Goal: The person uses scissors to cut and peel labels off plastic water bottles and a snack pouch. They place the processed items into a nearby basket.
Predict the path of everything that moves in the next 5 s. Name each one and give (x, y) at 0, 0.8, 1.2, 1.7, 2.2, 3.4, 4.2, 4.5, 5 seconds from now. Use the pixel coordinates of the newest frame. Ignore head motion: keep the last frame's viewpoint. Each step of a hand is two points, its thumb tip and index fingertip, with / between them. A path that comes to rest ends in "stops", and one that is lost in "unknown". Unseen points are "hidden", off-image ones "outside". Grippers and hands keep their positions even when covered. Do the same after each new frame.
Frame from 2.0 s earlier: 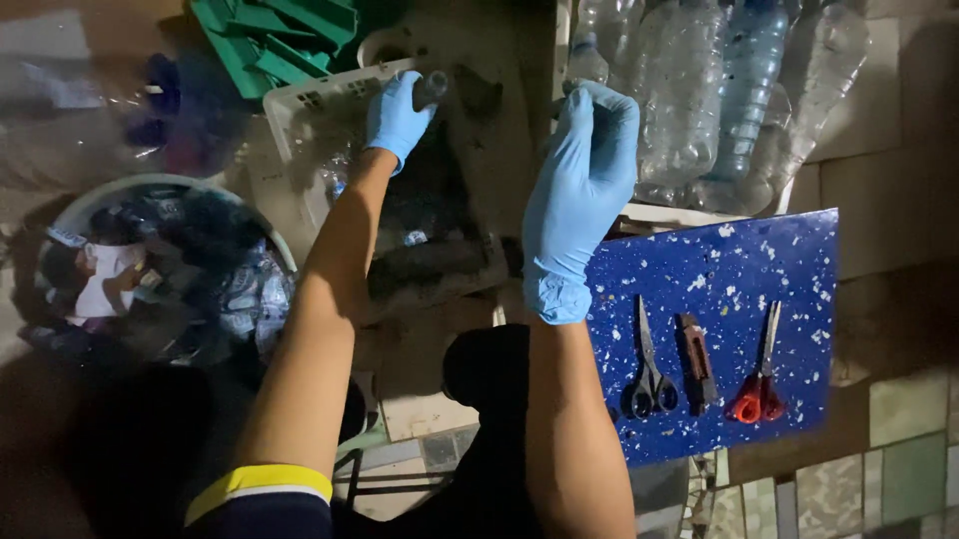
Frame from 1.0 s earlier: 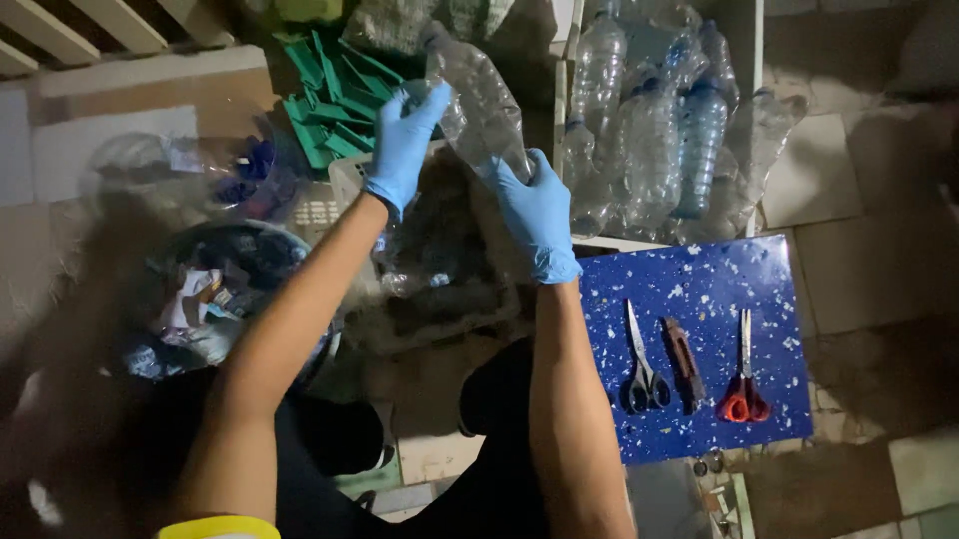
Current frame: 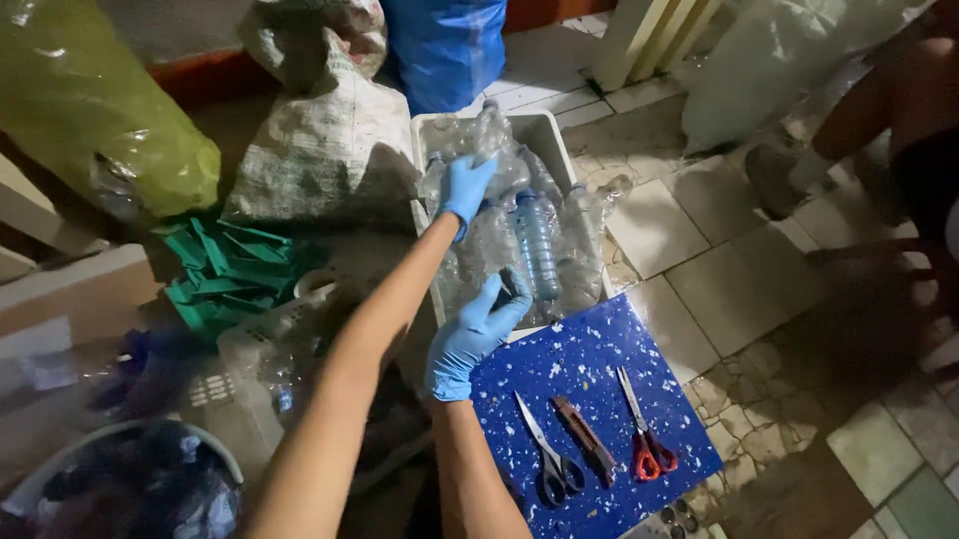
clear unlabeled plastic bottle: (484, 147) (519, 171) stops
clear plastic bottle with blue label: hidden hidden hidden hidden (346, 359) (261, 325) (248, 394) (238, 367) (188, 389)
left hand: (497, 163)/(489, 169) (316, 345)/(315, 341) (325, 386)/(302, 370) (345, 352)/(315, 360) (337, 359)/(340, 375) (265, 327)/(245, 310) (257, 389)/(239, 358) (208, 357)/(231, 351) (159, 365)/(185, 345)
right hand: (493, 271)/(506, 266) (481, 292)/(488, 288) (436, 294)/(439, 280) (391, 289)/(398, 271) (384, 293)/(387, 280) (288, 345)/(320, 304) (251, 401)/(277, 375) (268, 394)/(268, 368) (249, 441)/(213, 380)

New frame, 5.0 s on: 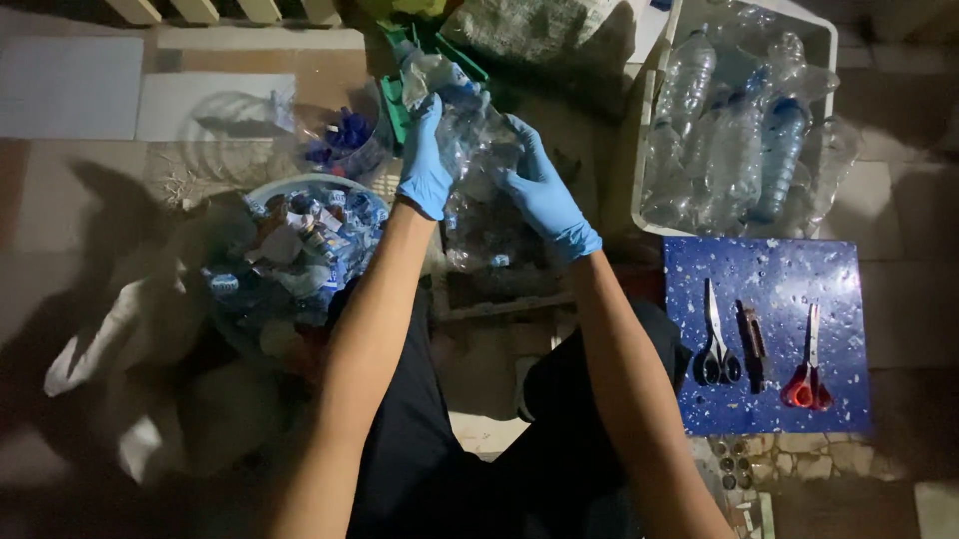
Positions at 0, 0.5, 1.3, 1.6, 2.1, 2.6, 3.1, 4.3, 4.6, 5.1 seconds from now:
clear plastic bottle with blue label: (462, 123) (460, 126) (509, 148) (496, 138) (494, 140) (477, 146) (482, 175) (512, 196) stops
black-handled scissors: (715, 343) (715, 343) (715, 343) (715, 343) (721, 336) (729, 273) (545, 225) stops
left hand: (435, 98)/(459, 90) (412, 82)/(470, 69) (469, 86)/(521, 96) (449, 96)/(505, 71) (432, 90)/(501, 78) (417, 98)/(486, 82) (460, 150)/(503, 126) (476, 143)/(518, 142) (484, 142)/(552, 163) (483, 140)/(548, 157)
right hand: (501, 181)/(499, 116) (507, 178)/(508, 133) (603, 184)/(623, 156) (745, 343)/(742, 338) (732, 370)/(742, 353) (712, 310)/(729, 287) (540, 276)/(543, 246) (547, 271)/(559, 269) stops

